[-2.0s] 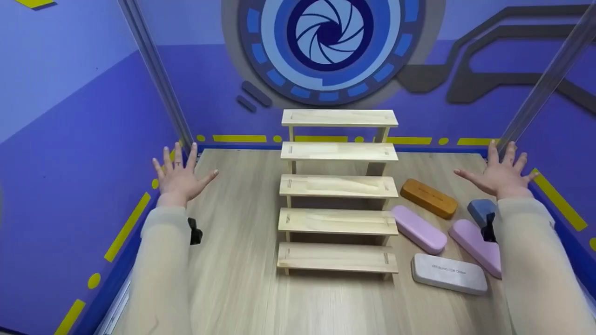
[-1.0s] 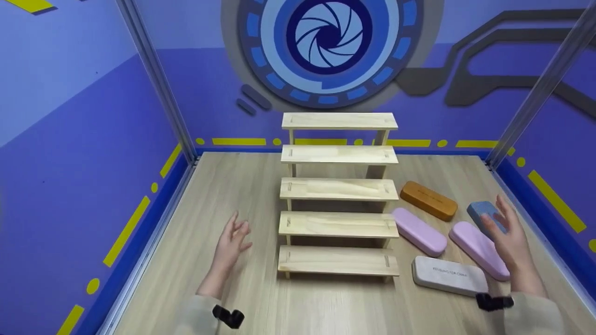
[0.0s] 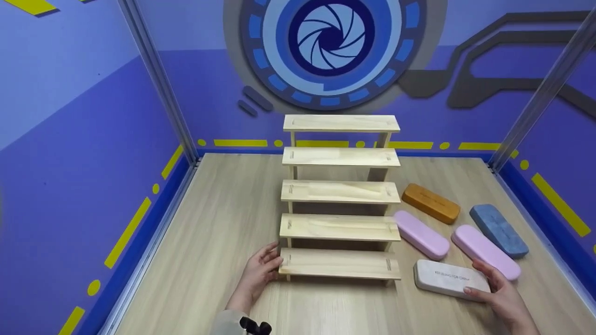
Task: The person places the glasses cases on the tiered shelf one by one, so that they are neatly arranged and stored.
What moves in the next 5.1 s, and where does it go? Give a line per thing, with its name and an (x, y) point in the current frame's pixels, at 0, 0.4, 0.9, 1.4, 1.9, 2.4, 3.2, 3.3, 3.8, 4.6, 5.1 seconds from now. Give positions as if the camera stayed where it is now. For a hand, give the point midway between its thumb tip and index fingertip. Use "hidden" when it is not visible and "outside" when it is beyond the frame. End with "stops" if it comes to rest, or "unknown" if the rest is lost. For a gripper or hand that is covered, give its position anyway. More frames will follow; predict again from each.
white glasses case: (452, 279) (452, 279) (452, 279) (452, 274) (460, 245) (454, 197) (405, 129) (395, 123) (357, 114) (346, 116) (345, 116)
right hand: (469, 273) (473, 282) (471, 285) (473, 277) (485, 252) (480, 206) (428, 135) (418, 128) (380, 114) (370, 118) (371, 118)

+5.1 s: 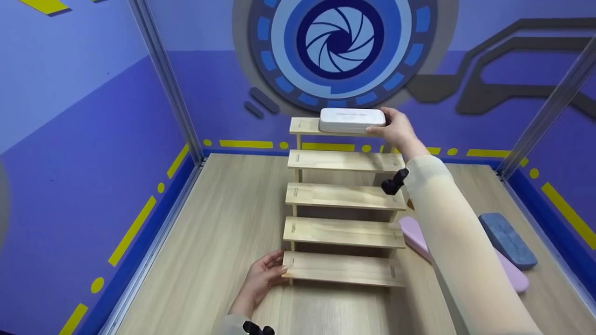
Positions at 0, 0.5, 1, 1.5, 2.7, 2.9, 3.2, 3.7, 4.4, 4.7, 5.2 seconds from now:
pink glasses case: (417, 238) (417, 238) (417, 238) (417, 238) (417, 238) (417, 238) (417, 238) (417, 238) (426, 241) (429, 241) (432, 243)
right hand: (378, 122) (378, 123) (381, 123) (393, 126) (444, 200) (449, 215) (452, 233) (445, 247) (441, 254) (444, 252) (447, 252)

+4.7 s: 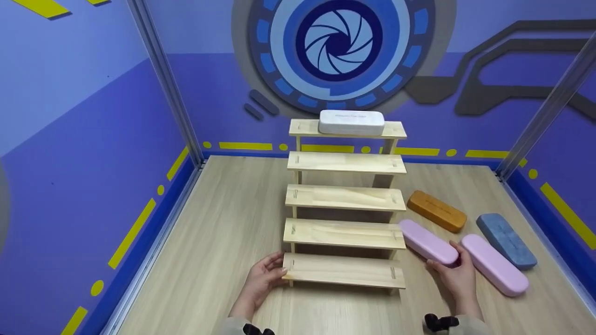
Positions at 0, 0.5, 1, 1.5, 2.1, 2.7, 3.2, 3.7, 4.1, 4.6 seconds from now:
pink glasses case: (428, 242) (432, 243) (441, 233) (455, 211) (447, 175) (400, 153) (361, 153) (351, 154) stops
right hand: (444, 253) (447, 253) (459, 243) (474, 224) (468, 187) (421, 159) (383, 155) (372, 155) stops

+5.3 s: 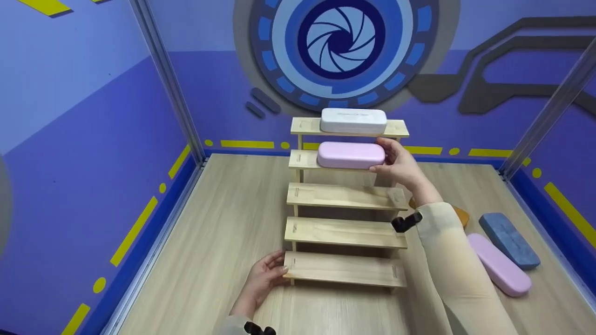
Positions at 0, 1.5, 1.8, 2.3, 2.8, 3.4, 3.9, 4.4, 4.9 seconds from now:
right hand: (376, 157) (442, 186) (463, 205) (490, 238) (520, 264) (519, 279) (516, 283) stops

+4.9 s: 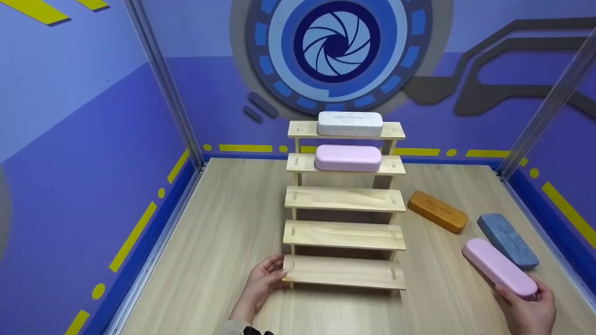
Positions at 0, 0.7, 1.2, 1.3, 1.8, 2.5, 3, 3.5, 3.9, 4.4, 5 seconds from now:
pink glasses case: (499, 267) (503, 262) (505, 253) (505, 251) (502, 241) (484, 228) (457, 214) (421, 202) (392, 197) (363, 194) (350, 193)
right hand: (514, 282) (520, 276) (523, 266) (523, 264) (522, 254) (503, 244) (478, 229) (441, 214) (414, 206) (385, 201) (371, 197)

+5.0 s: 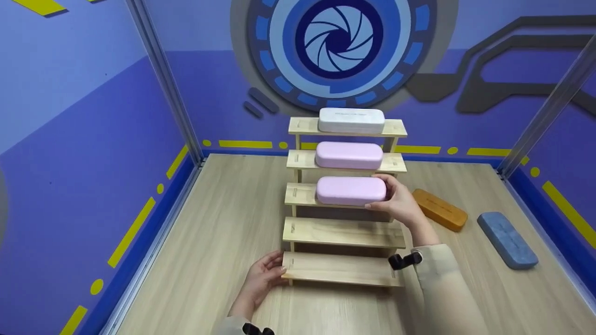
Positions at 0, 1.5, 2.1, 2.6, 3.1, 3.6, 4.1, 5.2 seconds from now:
right hand: (371, 195) (373, 195) (389, 199) (417, 208) (464, 220) (509, 232) (533, 240) (519, 257)

